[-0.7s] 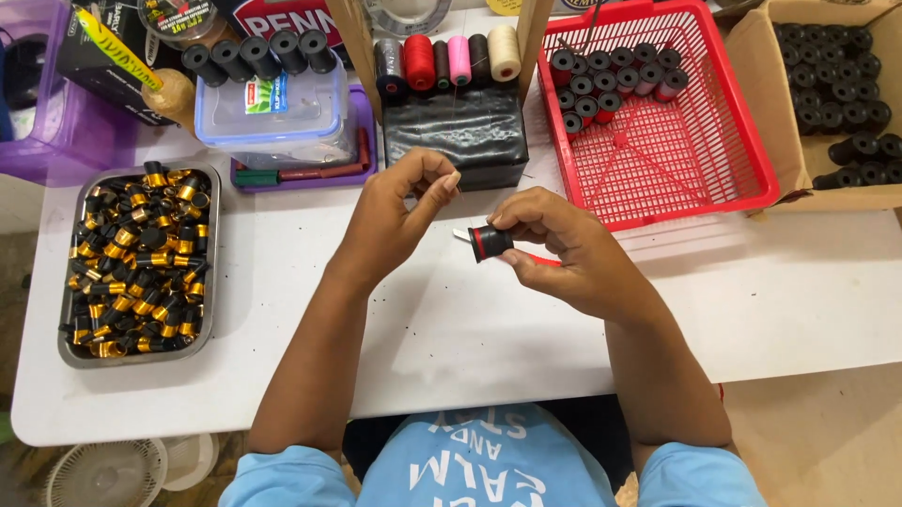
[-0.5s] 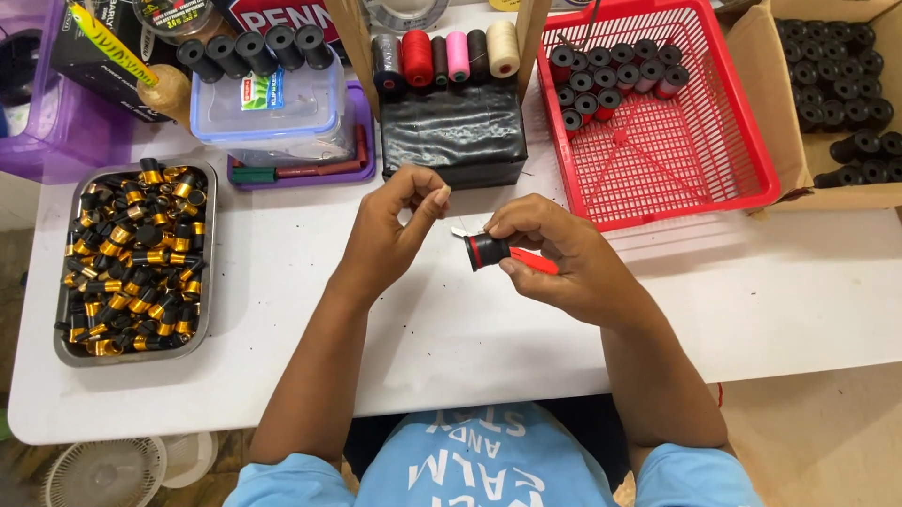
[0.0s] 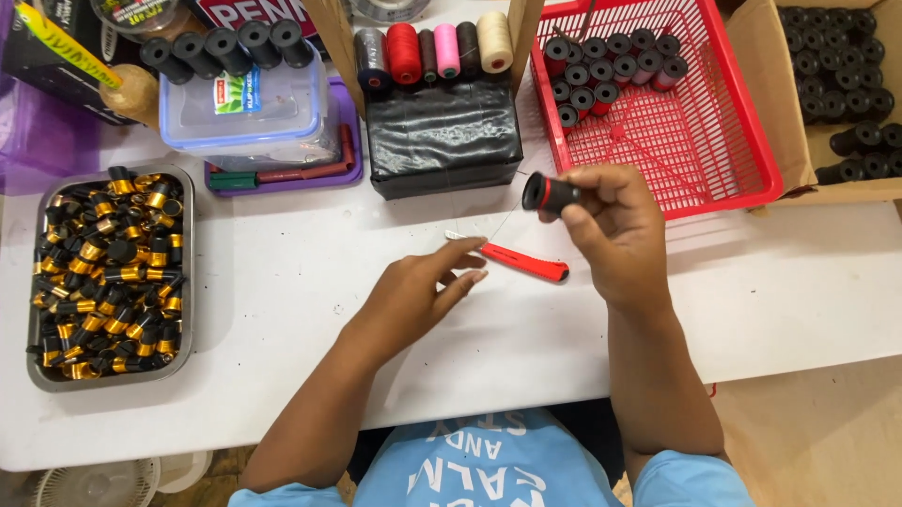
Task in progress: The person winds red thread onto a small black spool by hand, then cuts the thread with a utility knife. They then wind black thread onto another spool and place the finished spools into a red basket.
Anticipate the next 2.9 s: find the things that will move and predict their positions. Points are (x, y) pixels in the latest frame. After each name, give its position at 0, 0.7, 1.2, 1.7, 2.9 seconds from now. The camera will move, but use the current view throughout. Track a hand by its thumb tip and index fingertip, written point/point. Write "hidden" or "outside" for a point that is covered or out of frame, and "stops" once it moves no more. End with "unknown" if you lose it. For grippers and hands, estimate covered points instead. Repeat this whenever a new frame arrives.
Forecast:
small black spool with red thread: (551, 194) (532, 186) (537, 183) (476, 224) (479, 254)
left hand: (476, 277)/(485, 242) (471, 293)/(475, 288) (466, 295)/(468, 295) (416, 249)/(416, 253) (449, 238)/(443, 245)
right hand: (568, 211)/(574, 179) (549, 187)/(548, 171) (562, 179)/(552, 170) (484, 234)/(484, 209) (493, 267)/(497, 242)

